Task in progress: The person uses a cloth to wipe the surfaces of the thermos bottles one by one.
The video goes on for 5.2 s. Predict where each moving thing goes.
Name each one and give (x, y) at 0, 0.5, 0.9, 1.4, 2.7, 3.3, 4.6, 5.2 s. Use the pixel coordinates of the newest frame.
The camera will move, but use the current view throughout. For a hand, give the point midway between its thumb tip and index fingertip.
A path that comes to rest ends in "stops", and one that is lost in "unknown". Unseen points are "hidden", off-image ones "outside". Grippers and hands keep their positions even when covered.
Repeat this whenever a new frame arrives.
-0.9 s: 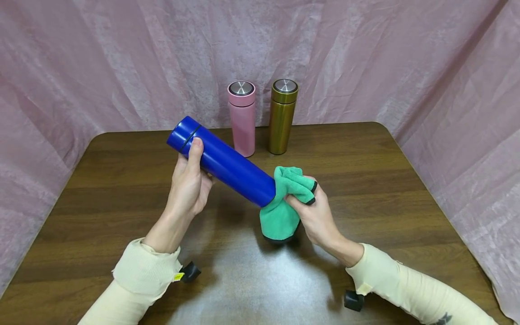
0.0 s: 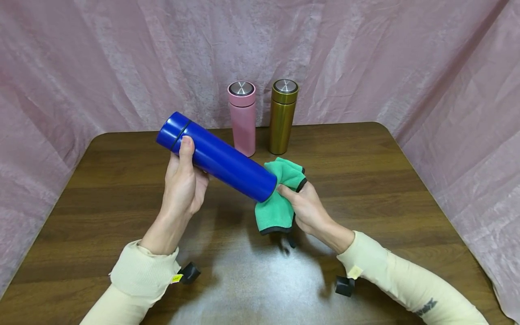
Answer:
blue thermos bottle: (218, 158) (217, 153) (213, 152) (211, 156) (215, 161) (210, 154) (179, 131) (184, 127)
green cloth with black trim: (279, 196) (270, 208) (265, 215) (271, 210) (276, 193) (270, 206) (297, 215) (310, 213)
left hand: (188, 133) (185, 131) (181, 133) (180, 137) (183, 138) (176, 136) (162, 109) (178, 106)
right hand: (272, 176) (266, 190) (263, 196) (269, 192) (270, 175) (264, 191) (296, 197) (308, 195)

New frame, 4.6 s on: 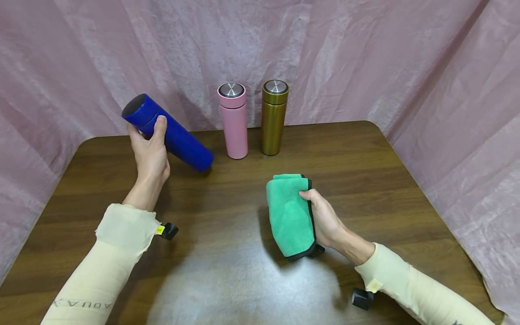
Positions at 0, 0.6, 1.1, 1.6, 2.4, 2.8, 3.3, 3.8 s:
blue thermos bottle: (169, 134) (174, 130) (182, 130) stops
green cloth with black trim: (290, 216) (303, 213) (315, 205) (307, 196) (253, 212) (250, 221) stops
left hand: (151, 112) (167, 108) (180, 111) (178, 111) (151, 145) (151, 157) (156, 158) (151, 159)
right hand: (289, 198) (300, 195) (312, 187) (305, 180) (253, 196) (254, 203) (259, 204) (263, 197)

